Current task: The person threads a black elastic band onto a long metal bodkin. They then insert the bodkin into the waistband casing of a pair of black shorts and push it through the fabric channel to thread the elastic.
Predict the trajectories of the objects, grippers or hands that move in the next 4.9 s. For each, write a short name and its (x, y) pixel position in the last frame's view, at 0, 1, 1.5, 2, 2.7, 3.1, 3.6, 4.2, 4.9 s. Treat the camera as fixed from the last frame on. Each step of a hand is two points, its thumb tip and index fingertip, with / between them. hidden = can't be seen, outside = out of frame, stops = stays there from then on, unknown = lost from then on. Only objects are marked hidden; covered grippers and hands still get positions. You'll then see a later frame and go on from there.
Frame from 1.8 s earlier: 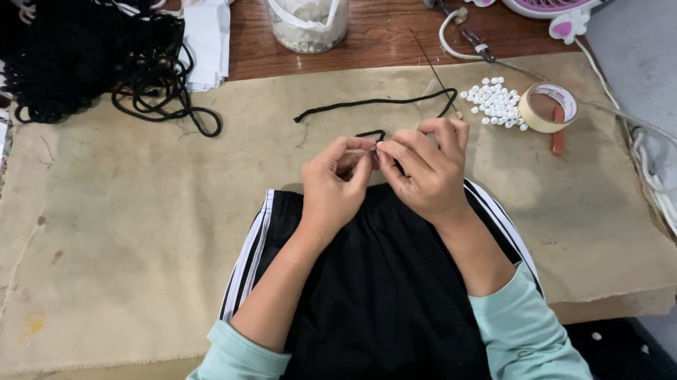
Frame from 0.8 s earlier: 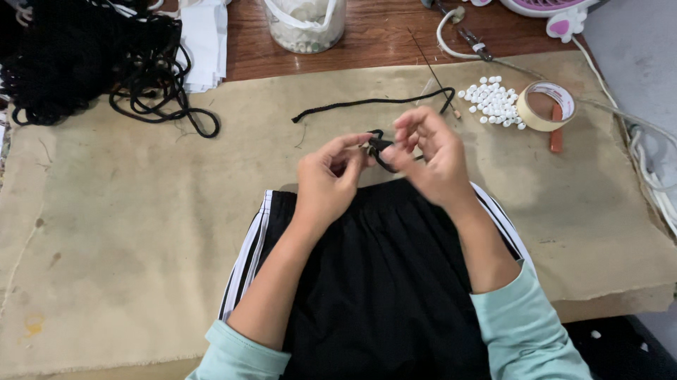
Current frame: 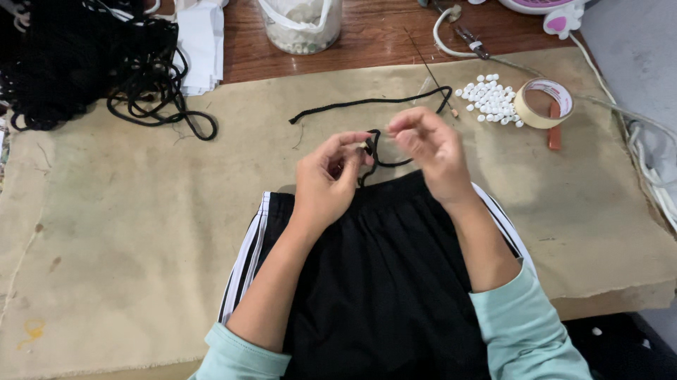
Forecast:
black shorts with white stripes: (379, 283) (379, 283) (379, 283) (381, 291) (389, 361) (409, 369) (407, 364) (410, 372) (426, 373)
black elastic cord: (419, 97) (424, 98) (406, 102) hidden hidden hidden hidden hidden hidden
thin metal bodkin: (359, 146) (377, 167) hidden hidden hidden outside hidden hidden hidden
left hand: (358, 152)/(370, 136) (382, 165)/(392, 144) (377, 167)/(387, 158) (338, 200)/(326, 185) outside/(351, 379) outside outside outside outside
right hand: (399, 132)/(391, 127) (436, 113)/(419, 152) outside unknown

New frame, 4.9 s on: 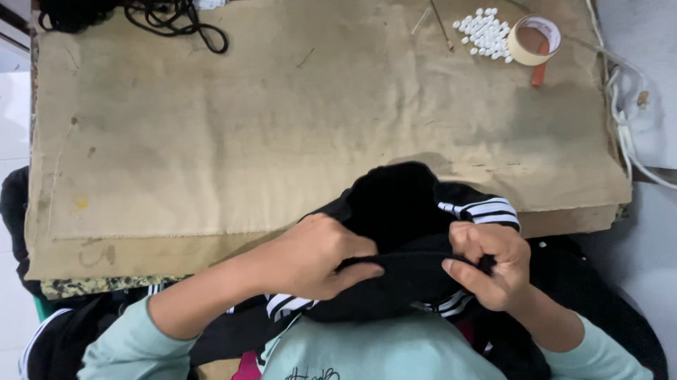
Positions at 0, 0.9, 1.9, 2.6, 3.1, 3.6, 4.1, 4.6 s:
black shorts with white stripes: (397, 248) (401, 259) (404, 264) (401, 263) stops
left hand: (378, 269)/(351, 268) (357, 274)/(330, 275) (362, 277)/(336, 285) (364, 285)/(360, 279) (362, 285)/(344, 288) (374, 285)/(373, 288) (363, 290)/(333, 293) (374, 297)/(362, 300)
right hand: (444, 260)/(484, 267) (454, 269)/(500, 268) (456, 283)/(501, 283) (432, 280)/(467, 288) (421, 289)/(463, 295) (435, 304)/(418, 275) (423, 291)/(449, 297) (420, 295)/(444, 301)

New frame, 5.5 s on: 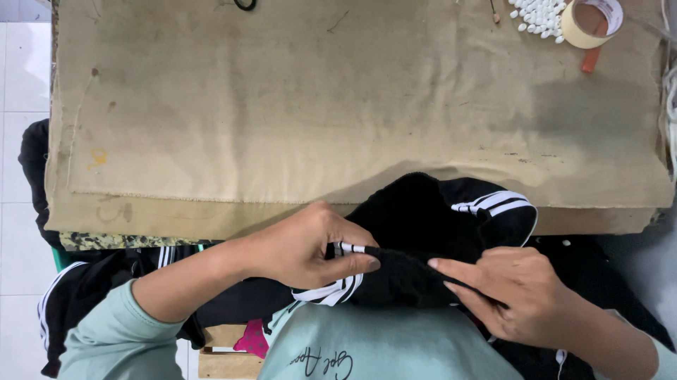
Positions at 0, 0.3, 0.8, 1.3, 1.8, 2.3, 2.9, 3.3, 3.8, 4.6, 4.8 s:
black shorts with white stripes: (423, 243) (424, 245) (423, 244) (425, 245) (430, 251) (424, 252) (423, 249) (421, 256) (422, 256) (415, 255) (416, 255)
left hand: (378, 266)/(355, 272) (385, 271)/(351, 277) (381, 277)/(373, 277) (383, 279)/(356, 283) (392, 288)/(369, 292) (391, 290)/(358, 299) (392, 275)/(373, 276) (332, 250)/(324, 246) (376, 271)/(367, 276) (364, 282)/(336, 297) (364, 285)/(349, 296)
right hand: (451, 284)/(439, 263) (456, 287)/(435, 274) (454, 285)/(434, 274) (454, 284)/(439, 275) (461, 294)/(444, 281) (447, 297)/(433, 285) (444, 295)/(436, 277) (525, 246)/(530, 254) (461, 266)/(471, 254) (464, 277)/(500, 290) (459, 281)/(497, 293)

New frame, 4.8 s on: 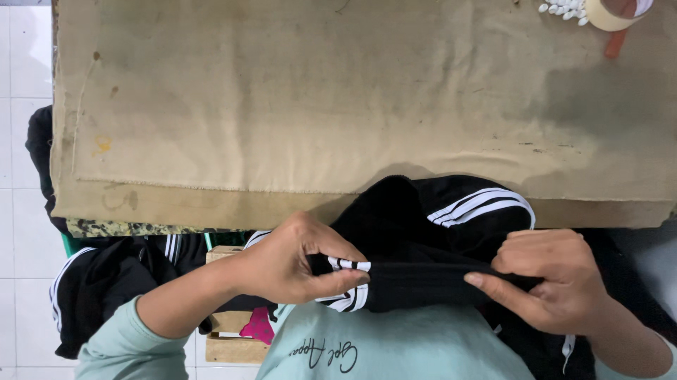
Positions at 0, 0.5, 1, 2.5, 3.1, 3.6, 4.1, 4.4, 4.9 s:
black shorts with white stripes: (425, 248) (427, 246) (426, 247) (433, 248) (428, 257) (427, 264) (428, 262) (427, 263) (431, 249)
left hand: (371, 279)/(355, 289) (388, 278)/(383, 281) (387, 276)/(369, 280) (394, 286)/(387, 290) (396, 319)/(363, 313) (382, 318)/(362, 334) (395, 329)/(367, 338) (393, 327)/(367, 337) (379, 284)/(358, 283)
right hand: (468, 276)/(508, 289) (459, 280)/(498, 294) (472, 277)/(503, 287) (457, 302)/(512, 311) (452, 332)/(430, 303) (431, 345)/(485, 351) (448, 332)/(482, 352) (429, 346)/(483, 354) (467, 293)/(516, 300)

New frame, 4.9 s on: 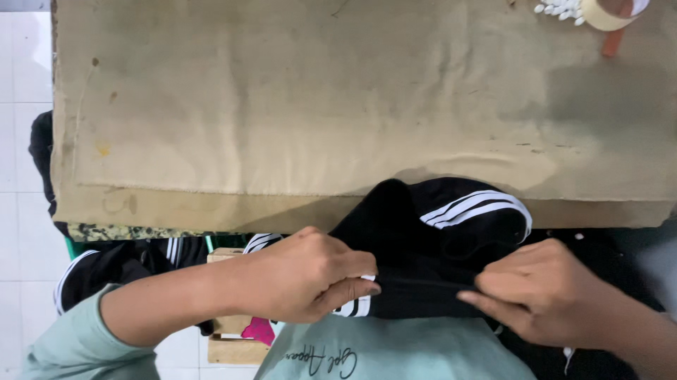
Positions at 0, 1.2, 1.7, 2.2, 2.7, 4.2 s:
black shorts with white stripes: (425, 251) (425, 247) (419, 240) (418, 239) (419, 239) (398, 244)
black elastic cord: hidden hidden hidden hidden (520, 230) (455, 194)
left hand: (373, 288)/(352, 286) (355, 261)/(326, 278) (330, 239)/(336, 249) (335, 239)/(326, 255) (325, 247)/(302, 265) (325, 253)/(328, 261)
right hand: (462, 295)/(510, 302) (528, 246)/(498, 219) (482, 266)/(485, 228) (475, 255)/(476, 229) (552, 222)/(548, 230) (492, 279)/(440, 235)

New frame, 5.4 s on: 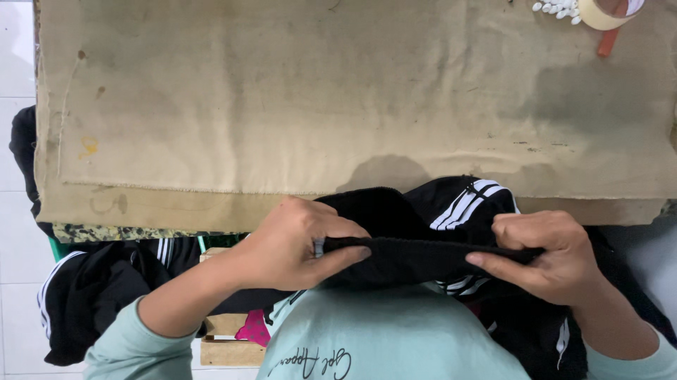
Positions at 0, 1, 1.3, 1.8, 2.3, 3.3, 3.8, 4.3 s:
left hand: (367, 254)/(369, 249) (381, 247)/(373, 241) (403, 262)/(393, 255) (381, 253)/(364, 256) (365, 265)/(365, 261) (242, 224)/(270, 225) (374, 259)/(355, 268) (388, 248)/(372, 248)
right hand: (471, 261)/(533, 259) (462, 246)/(494, 257) (434, 263)/(445, 248) (430, 258)/(453, 259) (413, 269)/(409, 251) (613, 211)/(588, 209) (455, 301)/(448, 241) (477, 256)/(481, 256)

